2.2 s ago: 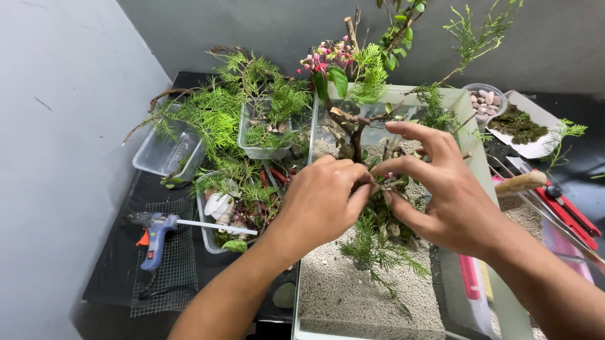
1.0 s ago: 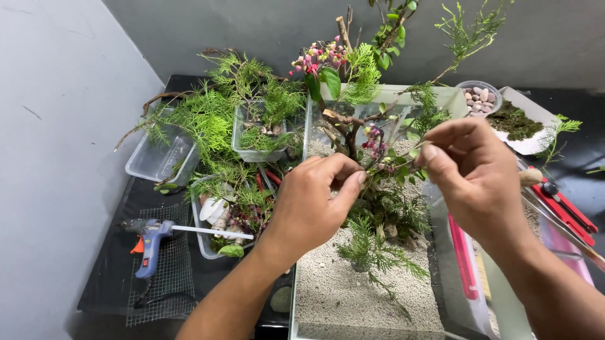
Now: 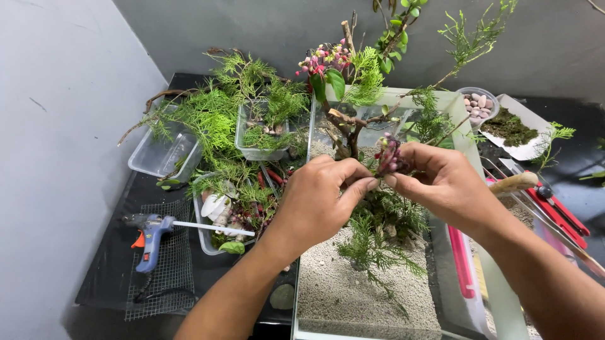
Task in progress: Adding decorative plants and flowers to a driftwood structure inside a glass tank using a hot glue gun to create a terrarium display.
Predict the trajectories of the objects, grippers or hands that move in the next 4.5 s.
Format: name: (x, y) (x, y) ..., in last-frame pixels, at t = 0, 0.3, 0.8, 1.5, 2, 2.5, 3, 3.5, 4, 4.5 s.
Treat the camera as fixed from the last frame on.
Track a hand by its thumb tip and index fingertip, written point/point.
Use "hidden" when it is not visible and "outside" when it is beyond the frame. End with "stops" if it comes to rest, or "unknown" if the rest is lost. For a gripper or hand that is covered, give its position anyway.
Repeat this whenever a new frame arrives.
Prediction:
small pink and purple flower sprig: (389, 157) (391, 156) (402, 153) (410, 150) (392, 159) (395, 160) (396, 158) (402, 160) (400, 171) (405, 166)
left hand: (375, 183)/(367, 182) (375, 184)/(368, 181) (368, 182)/(373, 176) (381, 186)/(381, 179) (382, 185)/(364, 190) (379, 180)/(359, 184) (386, 178)/(356, 189) (379, 183)/(364, 190) (380, 191)/(367, 208) (381, 188)/(361, 204)
right hand: (386, 180)/(379, 172) (392, 175)/(386, 174) (399, 172)/(398, 174) (414, 169)/(400, 165) (392, 181)/(388, 179) (387, 179)/(388, 189) (389, 179)/(384, 185) (391, 183)/(390, 193) (387, 185)/(388, 203) (393, 183)/(401, 192)

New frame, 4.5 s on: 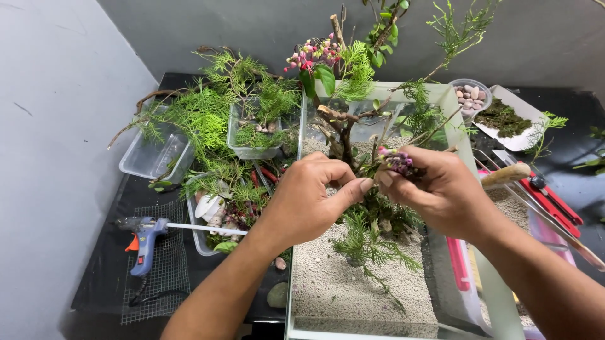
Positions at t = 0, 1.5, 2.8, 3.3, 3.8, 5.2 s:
blue hot glue gun: (146, 234) (146, 234) (106, 223) (208, 210) (305, 184) (302, 187)
small pink and purple flower sprig: (395, 162) (396, 137) (417, 138) (411, 153) (435, 169) (412, 185)
left hand: (372, 185)/(352, 202) (153, 248)/(119, 246) (116, 250)/(89, 237) (216, 250)/(215, 202) (297, 218)/(301, 191) (302, 227)/(300, 211)
right hand: (384, 179)/(392, 188) (407, 158)/(395, 157) (413, 158)/(405, 156) (407, 183)/(395, 169) (417, 177)/(420, 157) (406, 184)/(407, 174)

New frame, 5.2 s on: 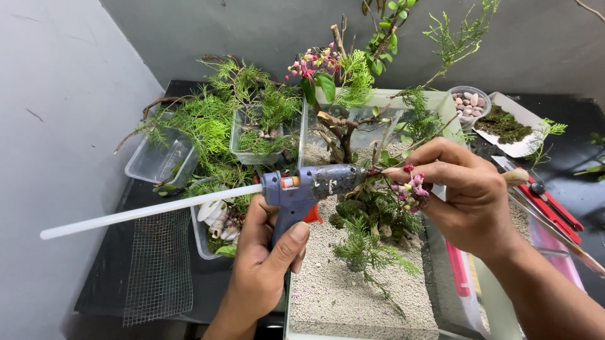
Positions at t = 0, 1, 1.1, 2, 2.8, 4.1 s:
small pink and purple flower sprig: (409, 189) (406, 188) (407, 188) (415, 178) (413, 178) (421, 169)
left hand: (301, 228)/(300, 214) (302, 229)/(300, 196) (302, 228)/(301, 197) (305, 233)/(301, 214) (310, 239)/(303, 209) (307, 239)/(303, 209)
right hand: (404, 188)/(404, 178) (402, 190)/(397, 174) (402, 186)/(395, 168) (406, 185)/(401, 165) (401, 185)/(397, 167) (410, 179)/(398, 171)

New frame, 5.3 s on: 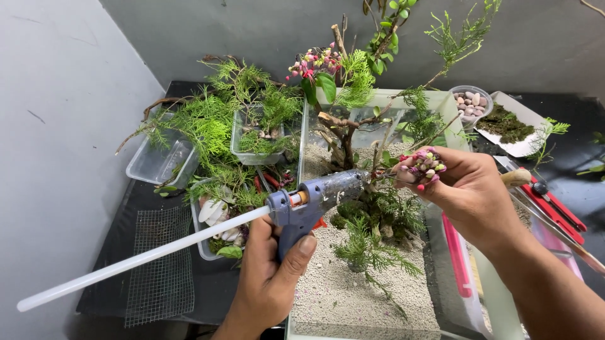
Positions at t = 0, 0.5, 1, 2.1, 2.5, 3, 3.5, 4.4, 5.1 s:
small pink and purple flower sprig: (422, 169) (422, 169) (423, 164) (424, 169) (423, 169) (422, 171) (423, 170) (424, 170) (421, 187)
left hand: (308, 244)/(306, 218) (306, 241)/(305, 207) (306, 239)/(308, 204) (305, 238)/(306, 211) (306, 238)/(306, 206) (305, 239)/(306, 207) (305, 238)/(306, 211) (306, 244)/(305, 209) (289, 235)/(294, 201)
right hand: (410, 178)/(401, 170) (410, 178)/(400, 174) (411, 176)/(401, 166) (408, 181)/(400, 174) (408, 180)/(401, 177) (408, 181)/(402, 180) (409, 182)/(403, 178) (408, 183)/(401, 177) (406, 193)/(397, 187)

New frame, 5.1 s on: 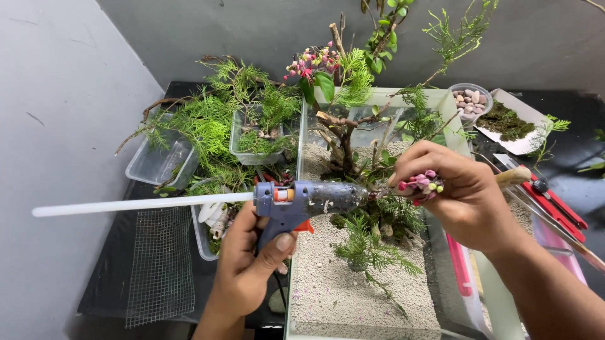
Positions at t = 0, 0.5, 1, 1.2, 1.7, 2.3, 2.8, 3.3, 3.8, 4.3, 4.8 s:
blue hot glue gun: (296, 203) (299, 221) (301, 223) (301, 224) (289, 210) (295, 205) stops
small pink and purple flower sprig: (419, 186) (407, 199) (410, 197) (412, 198) (411, 198) (411, 190) stops
left hand: (287, 235)/(292, 201) (284, 247)/(283, 216) (286, 249)/(289, 217) (285, 247)/(291, 221) (278, 239)/(281, 218) (289, 240)/(285, 218) (291, 241)/(285, 219) (290, 241)/(286, 217) (289, 239)/(286, 215) (290, 240)/(284, 214) (291, 240)/(286, 219)
right hand: (404, 193)/(395, 186) (423, 206)/(386, 197) (424, 206)/(386, 196) (398, 199)/(388, 197) (400, 203)/(390, 198) (395, 194)/(395, 183) (393, 194)/(393, 185) (394, 197)/(392, 182) (400, 199)/(394, 181) (393, 195)/(393, 186) (395, 196)/(391, 185)

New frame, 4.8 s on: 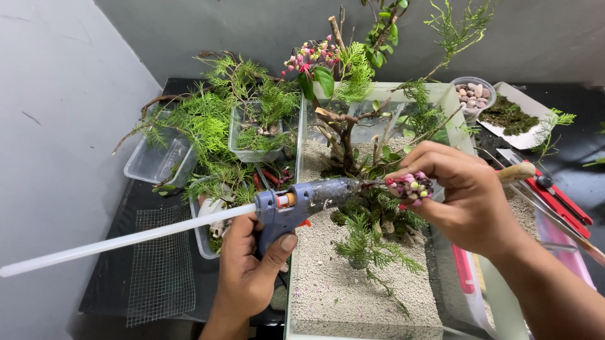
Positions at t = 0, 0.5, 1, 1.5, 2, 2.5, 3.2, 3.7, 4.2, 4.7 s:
blue hot glue gun: (294, 203) (294, 201) (290, 200) (285, 195) (287, 197) (301, 213) (323, 231) (326, 236) (325, 233) (314, 215)
small pink and purple flower sprig: (408, 187) (402, 202) (403, 199) (406, 198) (409, 197) (415, 180) (401, 201) (397, 207) stops
left hand: (289, 238)/(284, 217) (289, 236)/(286, 217) (284, 234)/(285, 215) (278, 227)/(283, 198) (284, 231)/(285, 206) (295, 245)/(287, 230) (301, 249)/(296, 220) (303, 254)/(298, 221) (305, 250)/(301, 221) (309, 244)/(293, 213)
right hand: (396, 193)/(391, 183) (432, 195)/(396, 184) (433, 192)/(396, 181) (423, 182)/(396, 181) (407, 196)/(395, 182) (398, 188)/(397, 185) (405, 186)/(397, 183) (398, 186)/(396, 188) (410, 193)/(395, 188) (407, 193)/(399, 190)

